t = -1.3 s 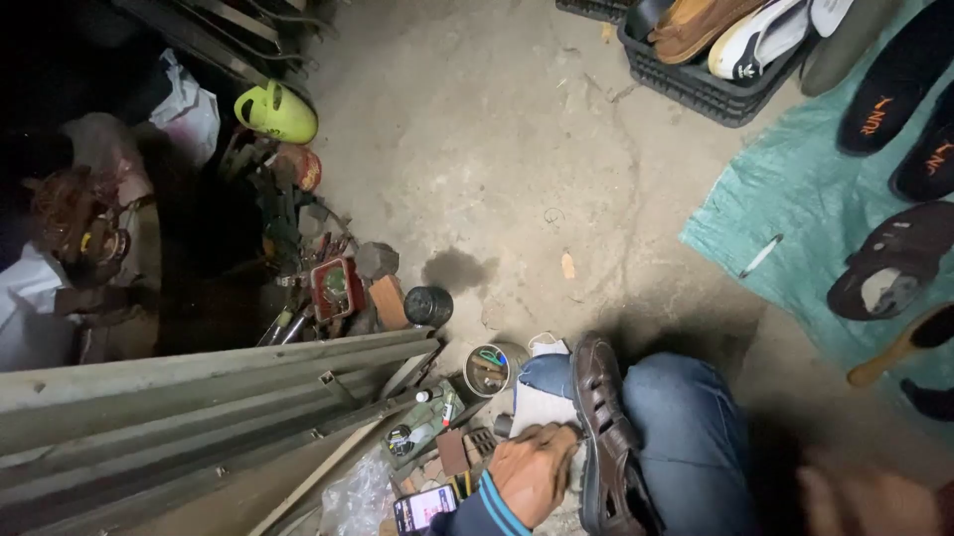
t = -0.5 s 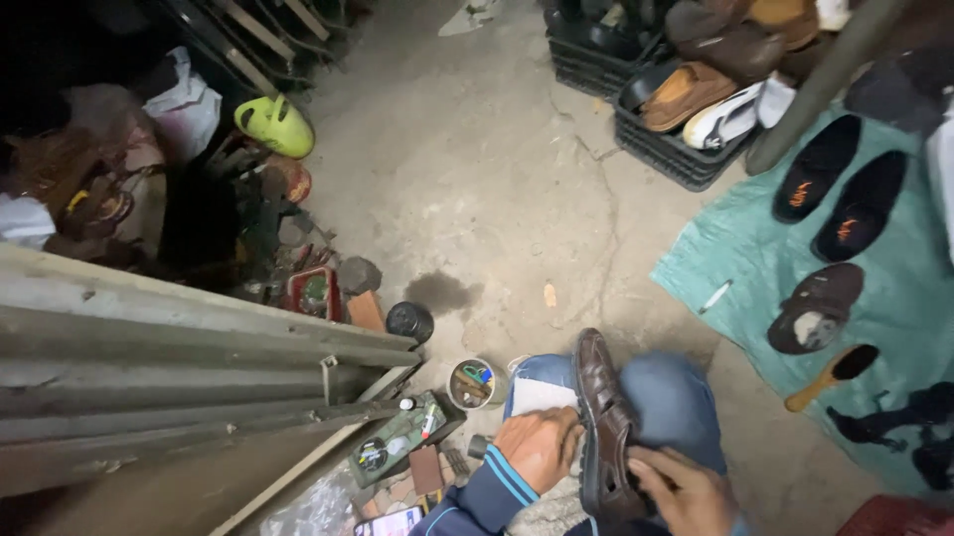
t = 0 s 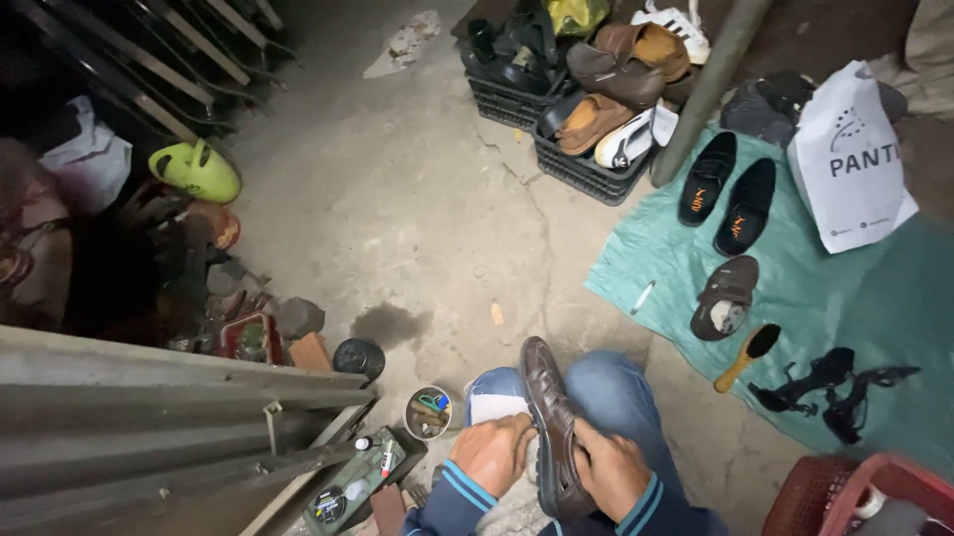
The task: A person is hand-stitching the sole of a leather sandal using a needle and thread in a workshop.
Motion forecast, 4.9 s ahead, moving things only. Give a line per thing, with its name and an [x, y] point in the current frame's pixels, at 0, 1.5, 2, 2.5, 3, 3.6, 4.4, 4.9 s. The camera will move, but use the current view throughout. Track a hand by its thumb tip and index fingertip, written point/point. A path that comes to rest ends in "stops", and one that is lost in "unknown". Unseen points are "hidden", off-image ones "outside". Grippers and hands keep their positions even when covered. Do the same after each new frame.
stitching awl needle: hidden hidden hidden hidden [513, 436] [505, 457] [512, 471] hidden
dark sewing thread: hidden hidden hidden hidden hidden [535, 446] [521, 434] [518, 428]
left hand: [534, 430]/[522, 437] [535, 428]/[527, 434] [536, 427]/[518, 439] [535, 431]/[524, 442] [539, 442]/[495, 444] [520, 461]/[498, 485] [521, 471]/[530, 471] [526, 443]/[510, 481]
right hand: [572, 448]/[568, 438] [567, 463]/[562, 442] [567, 464]/[563, 446] [583, 454]/[574, 421] [579, 437]/[581, 459] [716, 491]/[704, 486] [552, 457]/[577, 394] [568, 445]/[580, 397]

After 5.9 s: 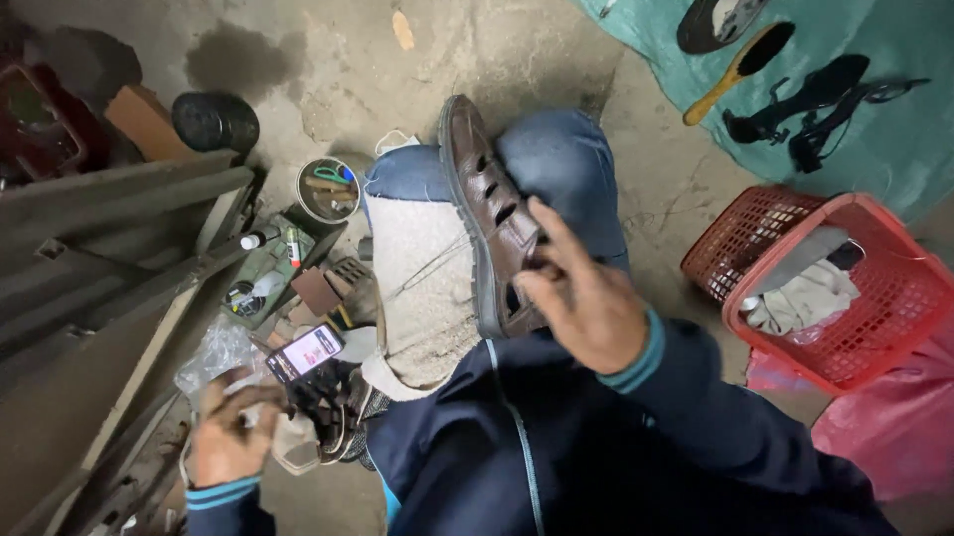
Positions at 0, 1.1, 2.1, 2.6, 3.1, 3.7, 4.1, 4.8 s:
brown leather sandal: [490, 216] [498, 226] [518, 228] [477, 218] [489, 220] [466, 191] stops
stitching awl needle: hidden [421, 289] [426, 305] [429, 313] [394, 303] [431, 291] [448, 267] [450, 265]
dark sewing thread: [428, 268] [464, 244] [423, 288] [446, 259] [431, 251] [430, 256] stops
left hand: [277, 402]/[279, 399] [450, 264]/[442, 225] [496, 275]/[503, 271] [446, 283]/[457, 270] [416, 289]/[407, 271] [433, 326]/[420, 277] [424, 304]/[440, 275] [419, 311]/[441, 278]
right hand: [525, 281]/[540, 205] [581, 273]/[559, 251] [618, 352]/[594, 328] [482, 305]/[497, 262] [526, 294]/[518, 250] [481, 271]/[475, 219] [485, 270]/[480, 223] [485, 272]/[484, 237]

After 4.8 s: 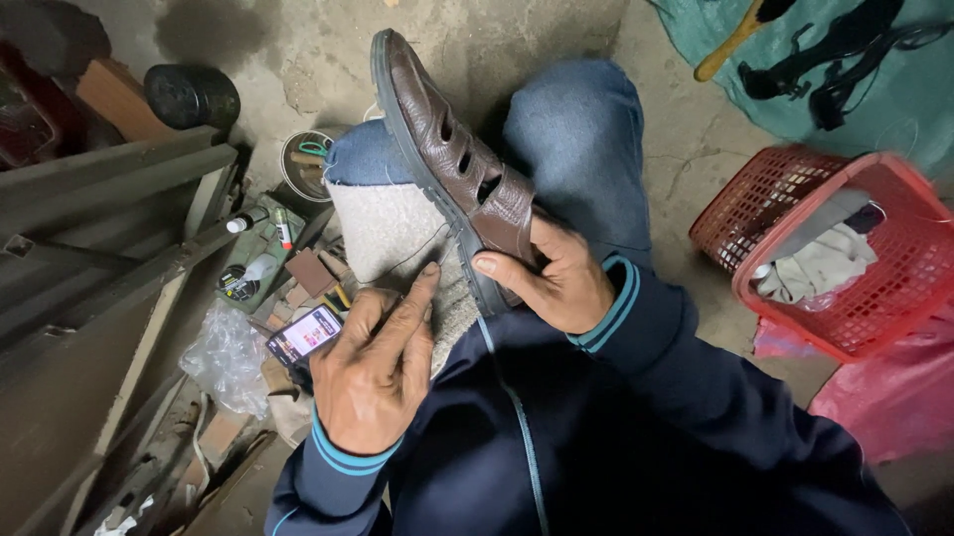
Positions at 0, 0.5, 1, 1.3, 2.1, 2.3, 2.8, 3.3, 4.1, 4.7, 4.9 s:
brown leather sandal: [456, 168] [463, 178] [465, 174] [467, 173] [479, 176] [480, 181] [479, 180] [470, 188] [456, 198] [475, 207] [473, 205]
stitching awl needle: [441, 256] [453, 242] hidden hidden hidden hidden hidden hidden [414, 235] hidden hidden
left hand: [410, 307]/[432, 271] [407, 291]/[443, 246] [434, 271]/[475, 241] [439, 276]/[473, 225] [434, 261]/[467, 226] [437, 265]/[465, 219] [434, 261]/[466, 214] [422, 248]/[426, 214] [412, 241]/[420, 233] [440, 238]/[426, 238] [430, 238]/[422, 245]
right hand: [481, 260]/[478, 221] [480, 263]/[475, 225] [476, 248]/[478, 216] [478, 249]/[476, 214] [485, 241]/[480, 203] [484, 242]/[476, 204] [484, 240]/[479, 208] [462, 254]/[463, 205] [605, 223]/[607, 201] [546, 255]/[527, 238] [506, 239]/[493, 232]

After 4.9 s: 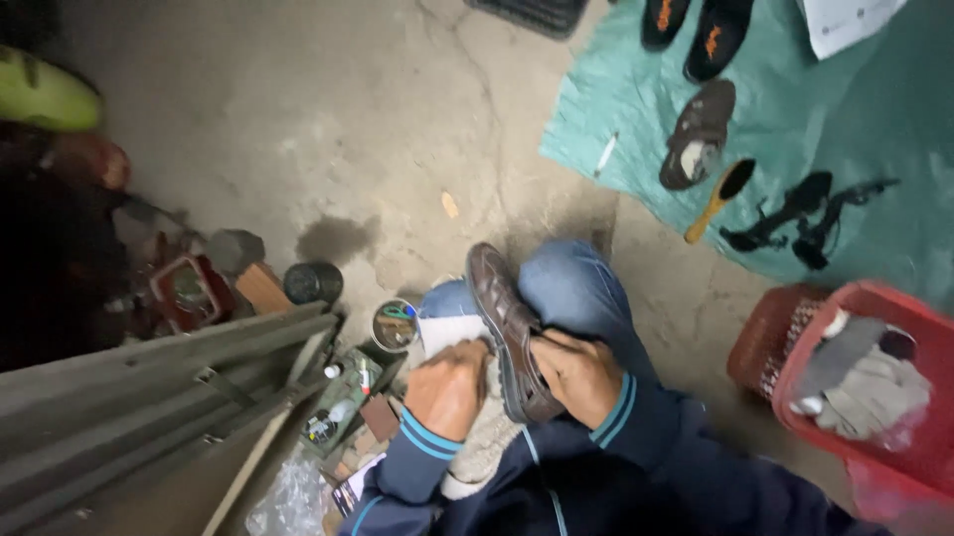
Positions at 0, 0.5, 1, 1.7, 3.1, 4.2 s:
left hand: [480, 357]/[475, 363] [494, 358]/[479, 369] [496, 352]/[479, 359] [435, 403]/[392, 409] [507, 392]/[515, 390] [466, 367]/[447, 384]
right hand: [534, 351]/[525, 348] [531, 360]/[521, 349] [538, 363]/[513, 332] [547, 360]/[541, 345] [524, 388]/[528, 324] [565, 375]/[561, 350]

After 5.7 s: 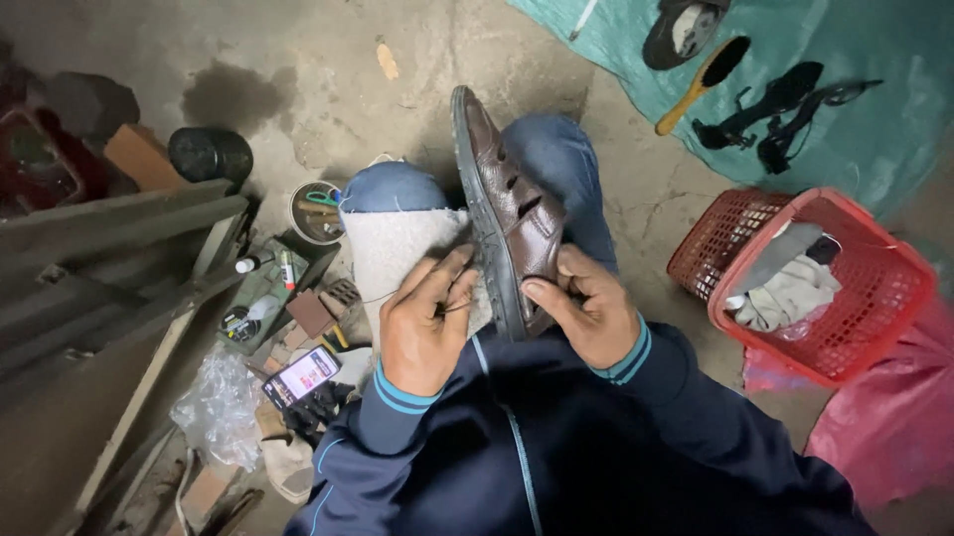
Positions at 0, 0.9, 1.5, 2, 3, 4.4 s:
brown leather sandal: [507, 213] [474, 217] [479, 219] [479, 215] [486, 219] [478, 215]
stitching awl needle: hidden [242, 395] [264, 346] hidden hidden [385, 314]
dark sewing thread: [440, 253] [414, 276] [413, 271] [432, 233] [424, 265] [431, 229]
left hand: [466, 269]/[470, 245] [263, 395]/[257, 385] [279, 341]/[260, 312] [432, 278]/[447, 268] [474, 279]/[476, 268] [404, 323]/[391, 275]
right hand: [536, 282]/[538, 264] [484, 289]/[496, 259] [519, 264]/[538, 279] [627, 268]/[629, 288] [585, 300]/[584, 281] [493, 290]/[489, 237]

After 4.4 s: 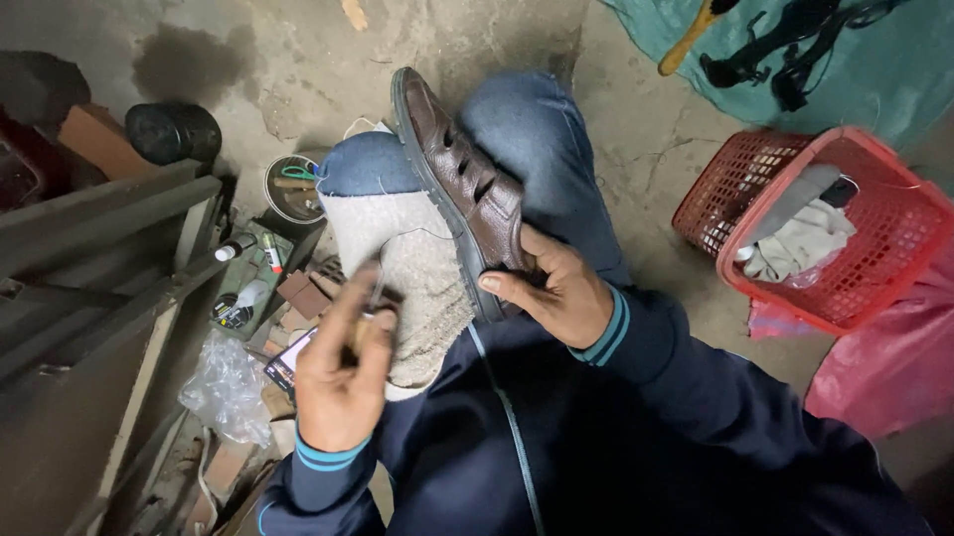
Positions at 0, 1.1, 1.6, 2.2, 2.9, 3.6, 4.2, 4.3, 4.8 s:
brown leather sandal: [462, 194] [451, 191] [444, 191] [439, 191] [437, 189] [435, 194] [436, 191] [433, 198] [417, 215]
stitching awl needle: [367, 316] [442, 265] [440, 264] hidden hidden hidden [435, 249] [429, 266] hidden
dark sewing thread: [417, 232] [417, 232] [417, 232] [417, 232] [417, 232] [417, 232] [417, 232] [417, 232] [534, 204]
left hand: [388, 324]/[369, 272] [410, 319]/[432, 273] [404, 323]/[427, 272] [429, 299]/[455, 259] [449, 265]/[429, 276] [446, 266]/[414, 292] [427, 289]/[443, 264] [418, 282]/[433, 269] [370, 273]/[381, 267]
right hand: [484, 279]/[475, 219] [474, 282]/[467, 240] [468, 285]/[464, 240] [469, 278]/[458, 245] [466, 284]/[456, 240] [465, 284]/[451, 250] [477, 285]/[467, 251] [462, 299]/[454, 248] [565, 221]/[566, 192]

